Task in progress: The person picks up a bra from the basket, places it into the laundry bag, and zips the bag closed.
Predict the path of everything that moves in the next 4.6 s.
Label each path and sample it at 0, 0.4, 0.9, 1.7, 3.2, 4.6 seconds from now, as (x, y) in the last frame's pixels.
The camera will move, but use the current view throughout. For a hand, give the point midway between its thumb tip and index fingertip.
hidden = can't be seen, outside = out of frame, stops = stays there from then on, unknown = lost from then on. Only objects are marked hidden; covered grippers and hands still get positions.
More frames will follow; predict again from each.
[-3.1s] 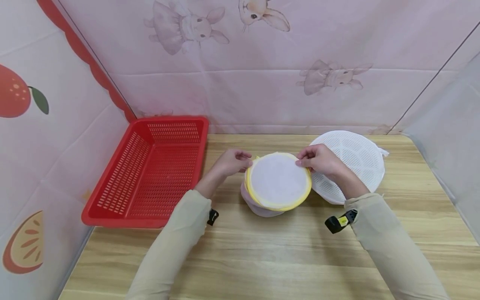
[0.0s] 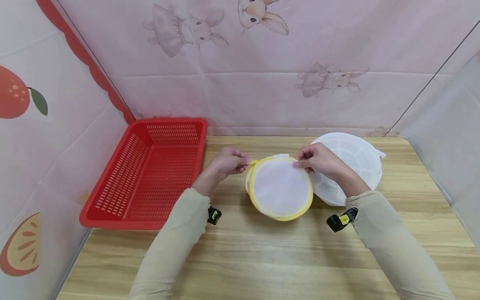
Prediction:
round mesh laundry bag with yellow zipper: (281, 187) (282, 190) (281, 191) (275, 187) (275, 193) (269, 189)
right hand: (291, 165) (286, 161) (287, 160) (298, 165) (283, 163) (275, 166)

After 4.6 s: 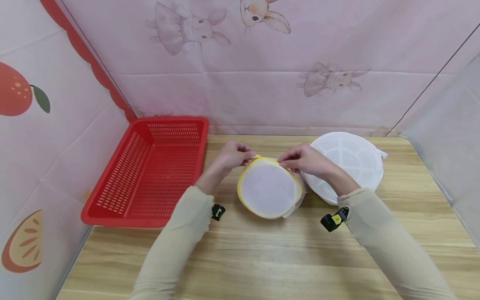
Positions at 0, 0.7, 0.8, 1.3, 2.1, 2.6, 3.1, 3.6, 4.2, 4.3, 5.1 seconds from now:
round mesh laundry bag with yellow zipper: (270, 188) (272, 189) (275, 187) (277, 185) (272, 184) (273, 186) (276, 185) (278, 181) (276, 179) (276, 179) (276, 188)
left hand: (251, 154) (252, 155) (248, 155) (243, 156) (251, 151) (258, 152) (251, 153) (241, 156) (243, 151) (244, 150) (262, 151)
right hand: (276, 165) (281, 162) (285, 161) (296, 162) (282, 161) (276, 161) (284, 159) (298, 161) (295, 161) (293, 160) (278, 159)

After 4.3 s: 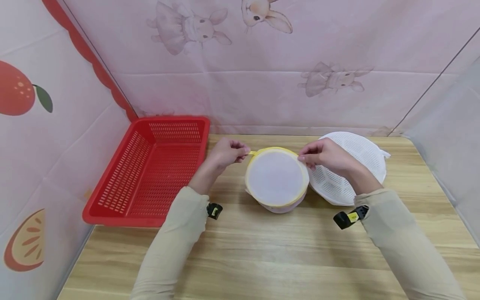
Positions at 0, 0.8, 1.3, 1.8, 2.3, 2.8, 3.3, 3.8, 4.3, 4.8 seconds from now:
round mesh laundry bag with yellow zipper: (277, 179) (277, 188) (276, 191) (279, 182) (277, 178) (274, 179) (272, 177) (273, 176) (278, 173) (280, 171)
left hand: (245, 149) (264, 151) (263, 151) (248, 149) (243, 146) (251, 143) (260, 140) (259, 140) (249, 153) (251, 163)
right hand: (295, 160) (279, 159) (280, 159) (293, 153) (299, 155) (288, 157) (285, 158) (286, 156) (297, 157) (303, 159)

